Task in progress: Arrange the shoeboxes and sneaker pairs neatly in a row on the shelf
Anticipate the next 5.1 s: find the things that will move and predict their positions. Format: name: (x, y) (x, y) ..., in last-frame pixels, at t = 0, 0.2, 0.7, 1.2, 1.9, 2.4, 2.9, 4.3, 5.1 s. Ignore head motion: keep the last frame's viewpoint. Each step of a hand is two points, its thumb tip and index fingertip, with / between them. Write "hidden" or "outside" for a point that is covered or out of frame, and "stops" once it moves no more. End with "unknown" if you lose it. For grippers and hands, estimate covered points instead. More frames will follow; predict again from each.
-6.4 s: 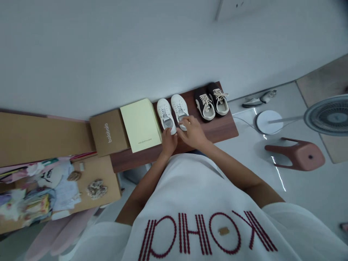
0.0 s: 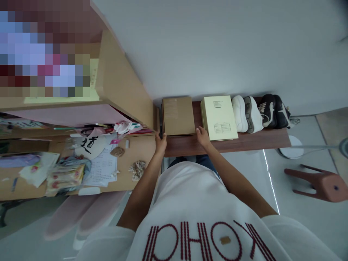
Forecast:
left hand: (165, 134)/(158, 132) (166, 146)/(163, 143) (166, 144)/(163, 139) (168, 125)/(165, 123) (170, 123)/(166, 122) unknown
right hand: (197, 130)/(198, 128) (197, 142)/(196, 142) (195, 142)/(194, 141) (192, 124)/(199, 122) (188, 121)/(191, 121) (188, 125)/(190, 126) (187, 126)/(195, 121) (191, 128)/(194, 119) (190, 128)/(189, 126)

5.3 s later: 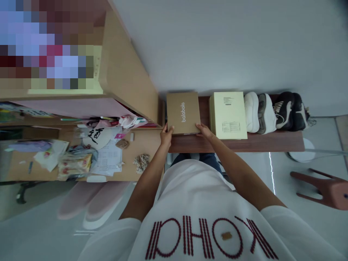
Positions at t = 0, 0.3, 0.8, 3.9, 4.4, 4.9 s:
pale yellow shoebox: (229, 116) (229, 116) (229, 116) (229, 110) (222, 114) (217, 114)
right hand: (196, 124)/(194, 123) (195, 123)/(194, 121) (198, 122)/(202, 117) (240, 123)/(236, 115) unknown

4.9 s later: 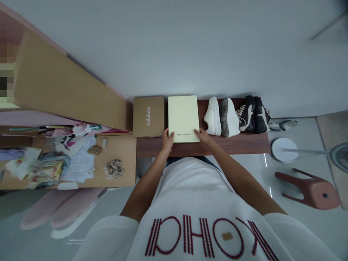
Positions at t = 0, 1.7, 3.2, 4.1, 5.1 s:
white sneaker: (213, 117) hidden (204, 113) stops
white sneaker: (229, 117) (228, 117) (220, 112) stops
right hand: (193, 129)/(193, 130) (227, 135)/(231, 135) (218, 129)/(217, 128) (260, 128)/(265, 125) (255, 130)/(253, 129)

